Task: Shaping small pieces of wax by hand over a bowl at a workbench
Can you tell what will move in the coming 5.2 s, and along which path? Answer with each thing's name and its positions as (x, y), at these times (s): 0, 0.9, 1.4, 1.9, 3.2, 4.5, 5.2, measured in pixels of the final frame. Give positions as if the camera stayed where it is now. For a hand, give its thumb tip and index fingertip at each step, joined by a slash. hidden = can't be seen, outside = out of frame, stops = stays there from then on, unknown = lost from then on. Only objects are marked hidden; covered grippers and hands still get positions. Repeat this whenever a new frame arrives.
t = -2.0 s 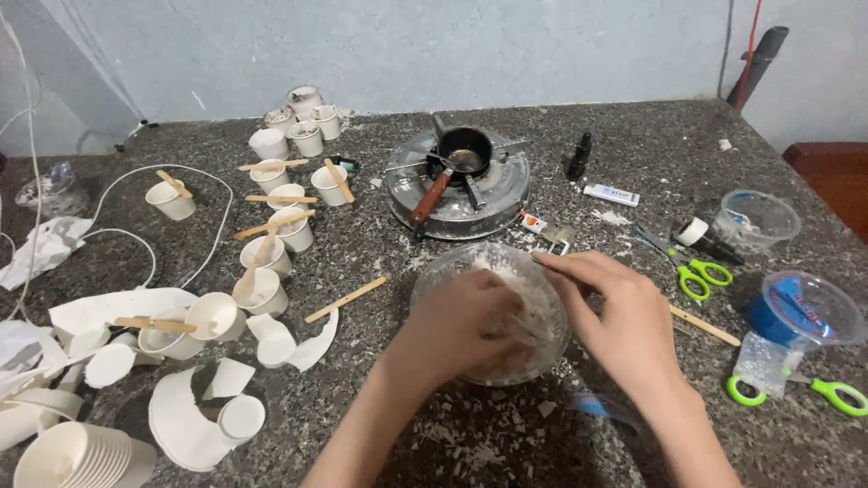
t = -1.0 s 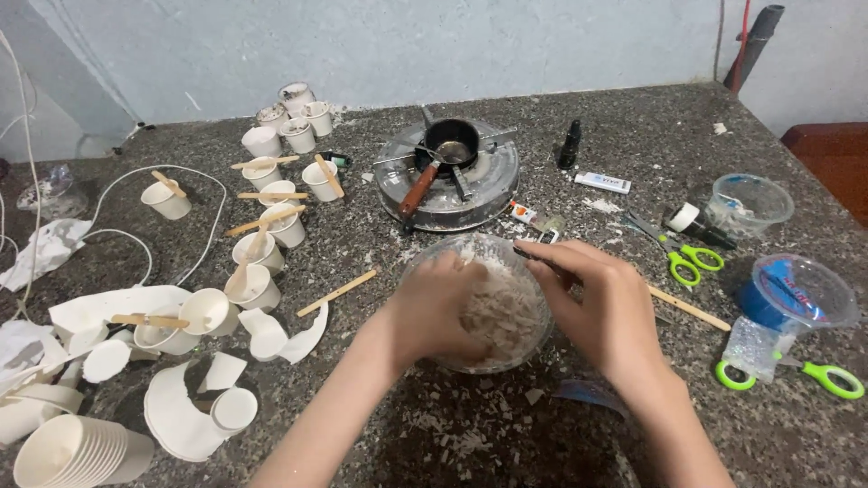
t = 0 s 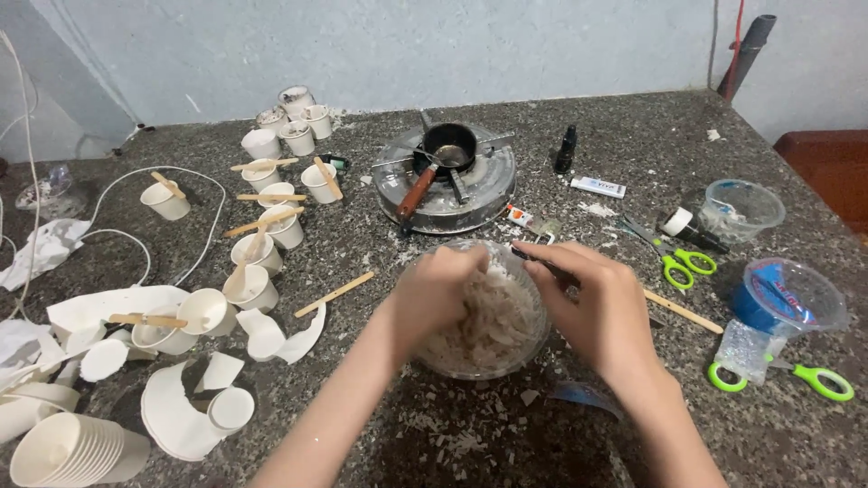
small white wax chunk: hidden (478, 272) (472, 285) (479, 279) (451, 279) stops
slim dark metal craft knife: (548, 268) (555, 270) (537, 294) (539, 284) (518, 309) (515, 308) (519, 295)
left hand: (460, 300)/(491, 268) (488, 286)/(507, 264) (480, 291)/(482, 250) (482, 296)/(481, 262) (447, 287)/(447, 264) (443, 290)/(447, 272) (444, 283)/(450, 274)
right hand: (531, 264)/(514, 249) (536, 269)/(517, 250) (493, 308)/(494, 287) (499, 286)/(493, 275) (489, 308)/(477, 275) (488, 307)/(477, 279) (493, 290)/(481, 272)

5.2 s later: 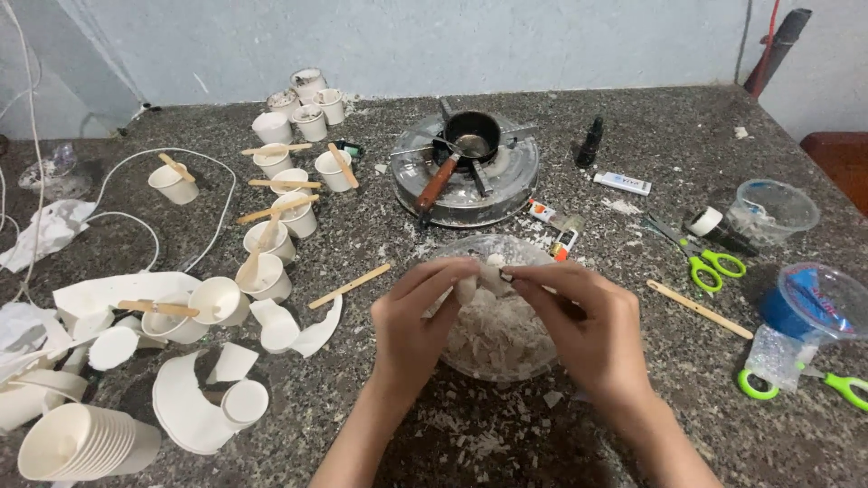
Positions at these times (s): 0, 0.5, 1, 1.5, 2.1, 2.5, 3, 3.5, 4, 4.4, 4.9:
slim dark metal craft knife: (549, 296) (542, 305) (541, 309) (543, 305) (540, 310) (549, 303) (543, 310) (551, 300) (540, 312) (551, 299) (544, 304)
right hand: (522, 289)/(509, 270) (507, 305)/(498, 273) (507, 309)/(495, 276) (511, 308)/(497, 281) (508, 312)/(495, 281) (513, 306)/(502, 290) (511, 313)/(498, 284) (520, 302)/(507, 289) (509, 316)/(496, 289) (518, 304)/(506, 291) (509, 309)/(498, 287)

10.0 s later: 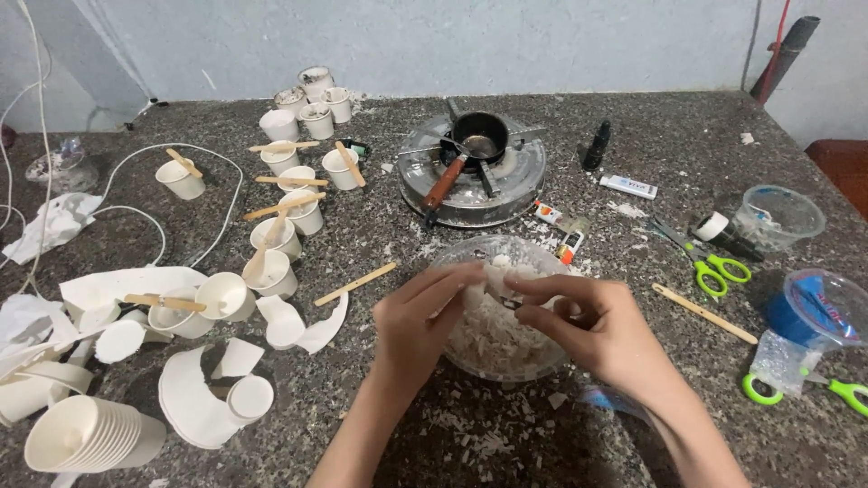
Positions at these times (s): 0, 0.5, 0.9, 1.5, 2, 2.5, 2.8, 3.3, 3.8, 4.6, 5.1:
slim dark metal craft knife: (548, 313) (558, 302) (548, 317) (559, 304) (547, 317) (547, 316) (555, 304) (566, 306) (542, 312) (550, 317) (566, 308)
right hand: (526, 314)/(516, 292) (517, 301)/(509, 294) (517, 318)/(506, 289) (520, 304)/(511, 298) (513, 316)/(502, 282) (524, 318)/(516, 291) (527, 307)/(516, 298) (528, 297)/(521, 281) (527, 310)/(510, 273) (520, 321)/(506, 283) (537, 306)/(520, 293)

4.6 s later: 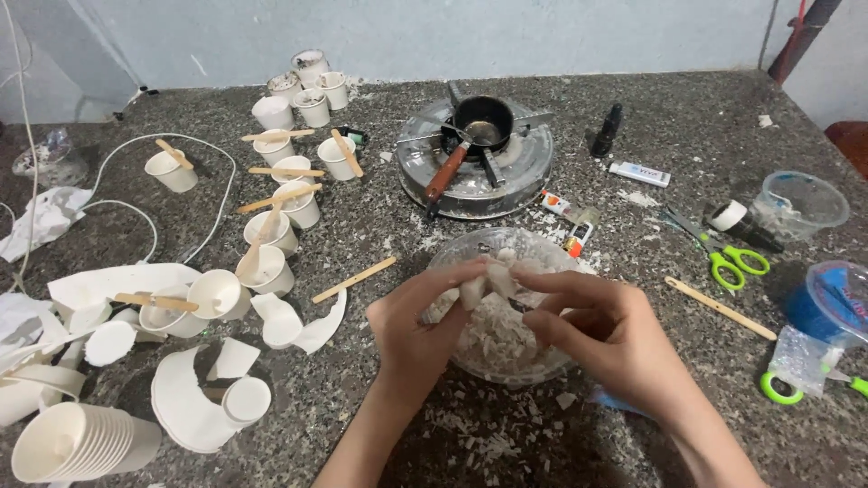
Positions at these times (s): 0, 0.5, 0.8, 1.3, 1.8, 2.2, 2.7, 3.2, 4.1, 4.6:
slim dark metal craft knife: (559, 317) (576, 307) (562, 318) (576, 307) (574, 308) (564, 319) (575, 305) (561, 319) stops
left hand: (484, 287)/(485, 271) (485, 290)/(492, 280) (484, 287)/(489, 274) (498, 300)/(498, 285) (494, 298)/(496, 285) (483, 286)/(491, 278) (495, 297)/(497, 283) (483, 288)/(486, 273) stops
right hand: (528, 322)/(512, 280) (545, 305)/(526, 291) (526, 325)/(508, 284) (535, 308)/(521, 299) (537, 312)/(517, 299) (529, 327)/(507, 290) (541, 306)/(523, 300) (524, 326)/(504, 283) stops

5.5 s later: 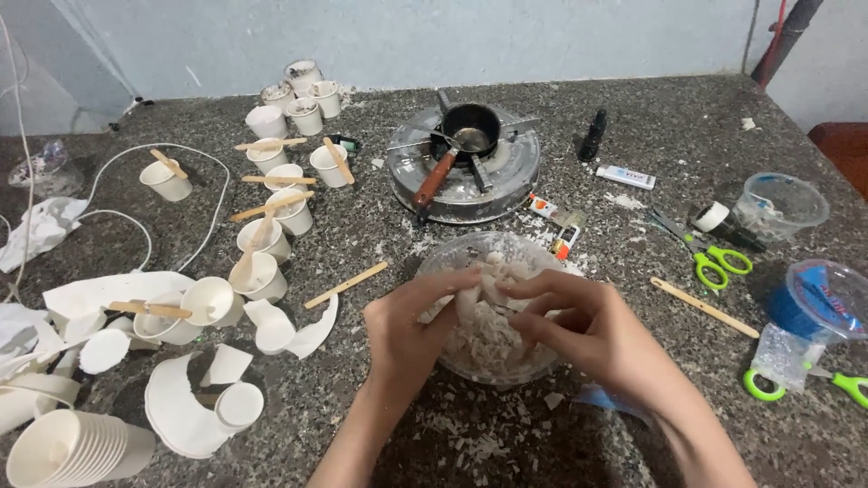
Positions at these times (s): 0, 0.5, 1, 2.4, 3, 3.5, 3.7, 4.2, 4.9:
small white wax chunk: (481, 289) (480, 292) (480, 278) (470, 285) (468, 283) (464, 277) (454, 273) (457, 274) (464, 280)
slim dark metal craft knife: (548, 314) (549, 310) (546, 290) (530, 311) (529, 302) (546, 305) (546, 287) (534, 317) (531, 328)
left hand: (474, 296)/(473, 279) (476, 297)/(475, 281) (467, 290)/(467, 272) (463, 295)/(458, 287) (467, 286)/(460, 284) (474, 290)/(462, 272) (462, 282)/(450, 268) (456, 279)/(446, 264) (465, 287)/(460, 269)
right hand: (511, 326)/(498, 308) (515, 313)/(498, 305) (523, 302)/(508, 267) (501, 324)/(489, 268) (503, 307)/(489, 278) (513, 294)/(499, 265) (523, 289)/(519, 252) (511, 316)/(504, 300) (498, 321)/(486, 309)

